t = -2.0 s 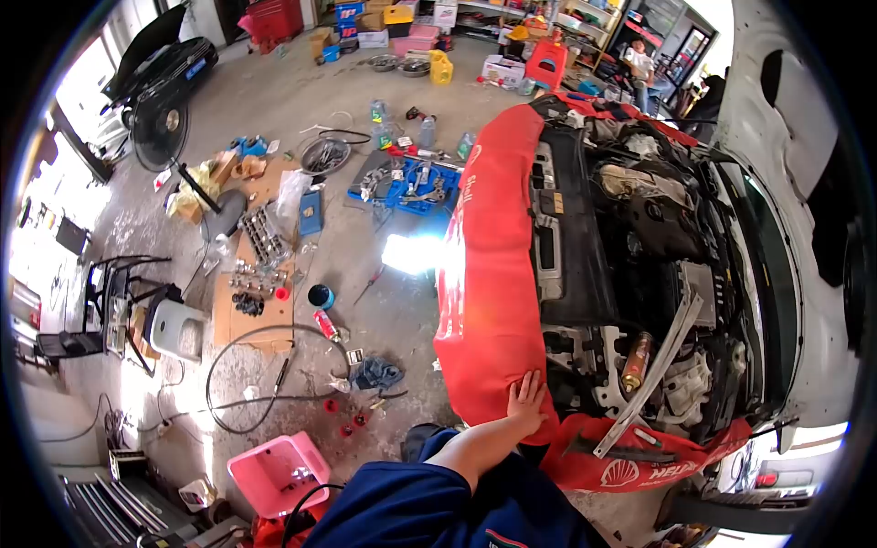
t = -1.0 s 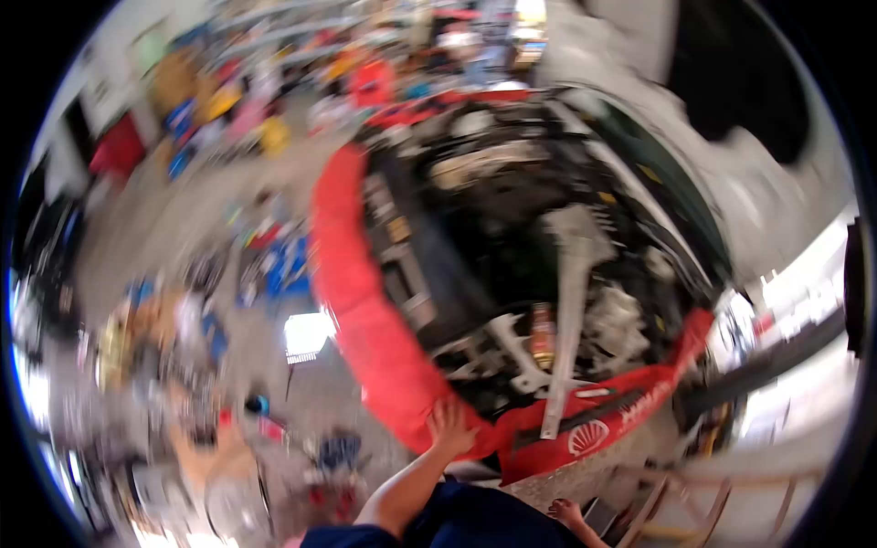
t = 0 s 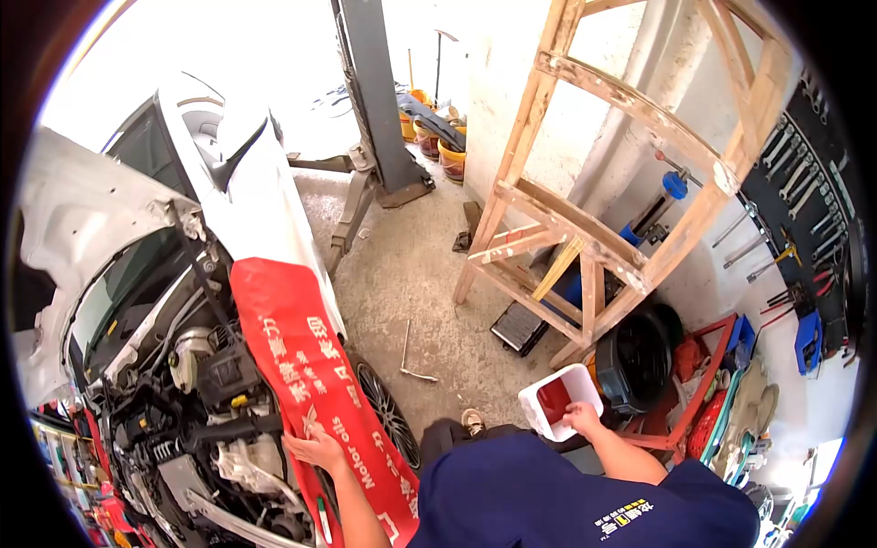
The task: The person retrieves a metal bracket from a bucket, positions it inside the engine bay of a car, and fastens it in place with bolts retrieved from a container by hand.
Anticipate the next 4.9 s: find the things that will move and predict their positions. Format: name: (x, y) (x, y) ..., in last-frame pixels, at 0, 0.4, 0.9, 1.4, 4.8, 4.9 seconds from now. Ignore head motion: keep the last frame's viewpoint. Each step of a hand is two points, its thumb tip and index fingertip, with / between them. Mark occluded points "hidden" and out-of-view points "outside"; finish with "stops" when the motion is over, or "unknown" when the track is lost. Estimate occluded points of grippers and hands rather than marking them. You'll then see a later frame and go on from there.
left hand: (310, 431)/(284, 435) (310, 393)/(293, 397) (318, 210)/(315, 215) (324, 163)/(322, 173) unknown
right hand: (562, 421)/(564, 414) (514, 327)/(514, 324) (441, 196)/(440, 195) (460, 178)/(462, 180) unknown

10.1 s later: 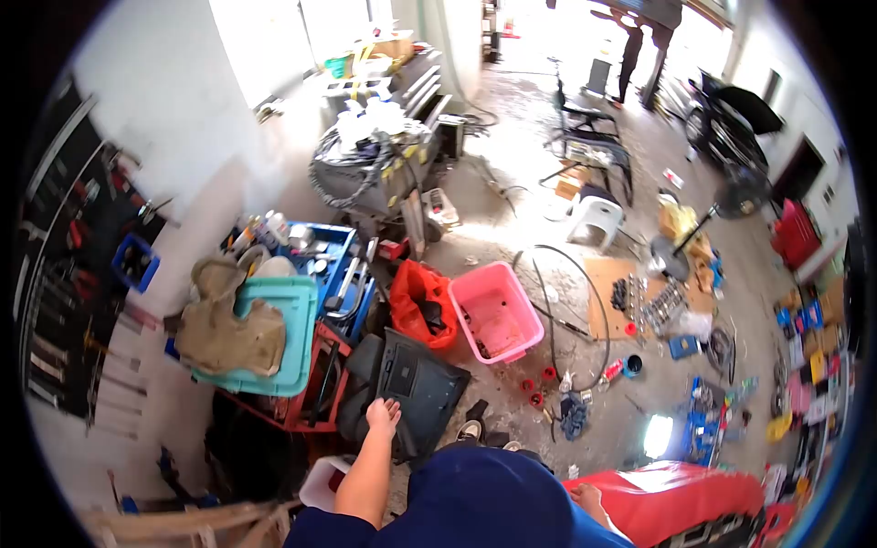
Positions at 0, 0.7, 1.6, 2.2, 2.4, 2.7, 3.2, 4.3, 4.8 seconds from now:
left hand: (379, 398)/(383, 397) (385, 497)/(391, 494) (489, 332)/(492, 340) (592, 333)/(595, 340) (597, 345)/(596, 349) (613, 342)/(611, 346) (686, 317)/(687, 322) (756, 370)/(750, 373) (737, 368)/(731, 369)
right hand: (579, 485)/(577, 484) (590, 439)/(588, 439) (595, 488)/(593, 489) (638, 497)/(637, 496) (695, 477)/(694, 477) (728, 494)/(736, 500) (713, 495)/(717, 511) (690, 412)/(677, 414) (694, 440)/(680, 448)

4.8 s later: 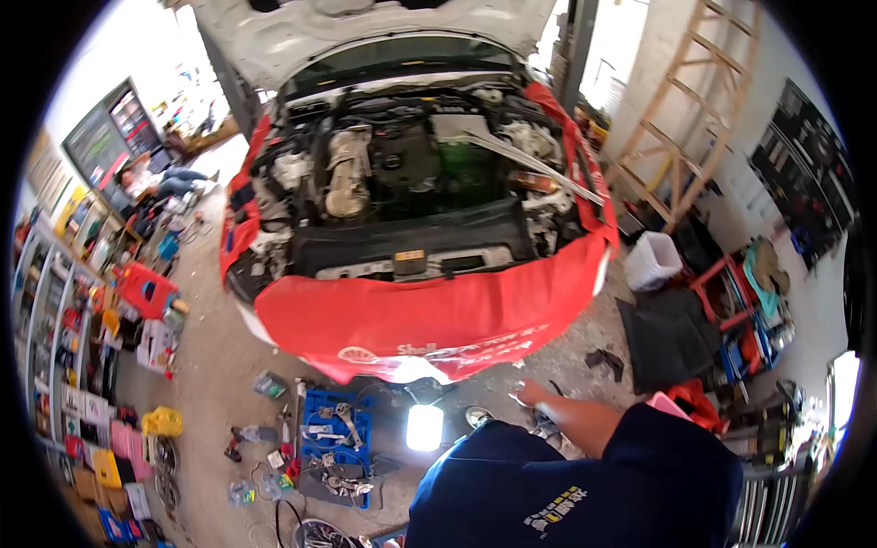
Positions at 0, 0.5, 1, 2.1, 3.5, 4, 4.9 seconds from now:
left hand: (385, 524)/(395, 521) (385, 505)/(393, 502) (399, 519)/(403, 513) outside/(450, 546) outside outside outside
right hand: (508, 394)/(516, 383) (533, 394)/(541, 393) (541, 379)/(543, 382) (497, 384)/(500, 386) (330, 497)/(335, 493) (288, 512)/(293, 509) (265, 524)/(270, 526)

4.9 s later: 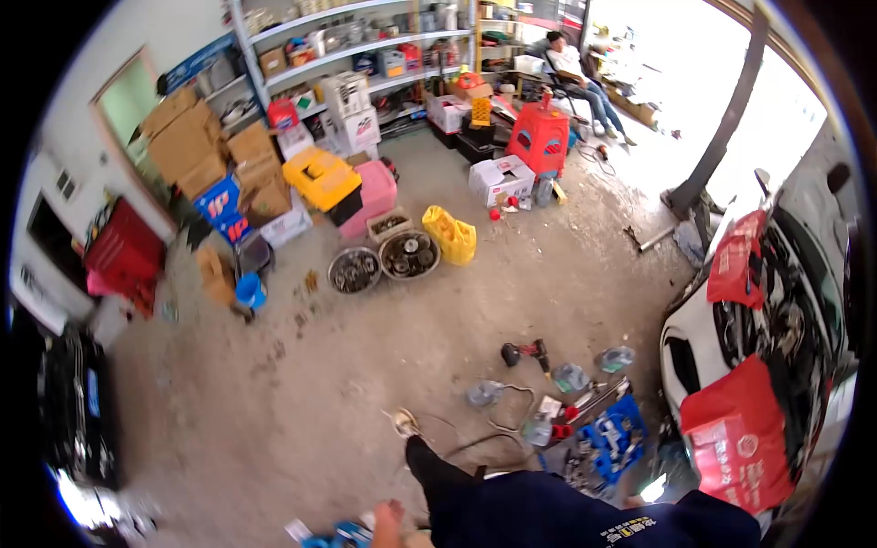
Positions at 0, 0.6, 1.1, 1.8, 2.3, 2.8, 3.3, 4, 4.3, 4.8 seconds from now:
left hand: (380, 497)/(387, 495) (313, 359)/(320, 362) (367, 301)/(372, 309) (489, 249)/(487, 259) (506, 250)/(504, 260) (494, 266)/(491, 275) (500, 302)/(497, 309) (547, 418)/(545, 419) (514, 392)/(509, 392) (527, 379)/(523, 377)
right hand: (610, 496)/(610, 500) (524, 428)/(529, 432) (477, 481)/(474, 489) (544, 382)/(546, 391) (347, 409)/(342, 410) (382, 426)/(379, 426) (342, 434)/(340, 431) (304, 473)/(306, 469) (318, 496)/(319, 492) (379, 541)/(375, 537)

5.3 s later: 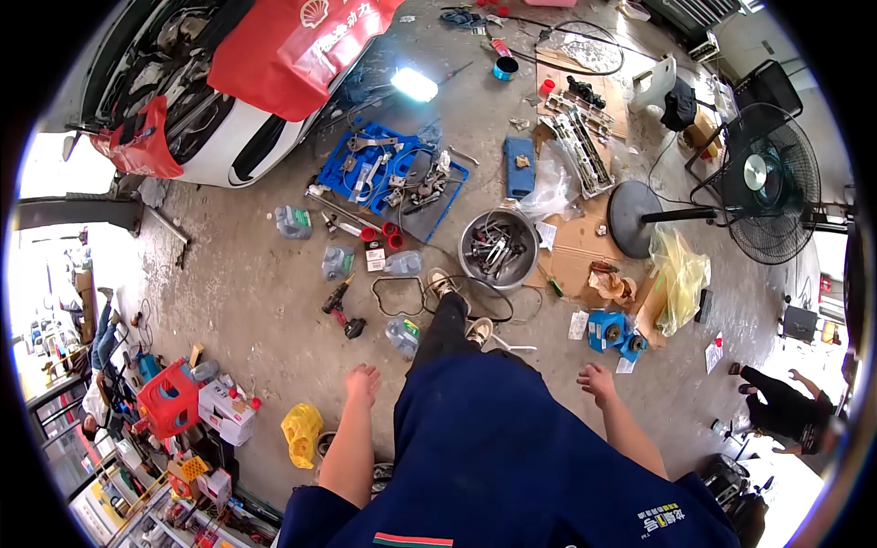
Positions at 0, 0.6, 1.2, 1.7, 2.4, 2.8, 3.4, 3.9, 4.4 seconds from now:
left hand: (363, 365)/(364, 362) (359, 324)/(361, 326) (359, 175)/(362, 180) outside outside outside outside outside outside
right hand: (587, 367)/(585, 365) (584, 347)/(583, 347) (560, 159)/(560, 166) (580, 45)/(582, 50) outside outside outside outside outside

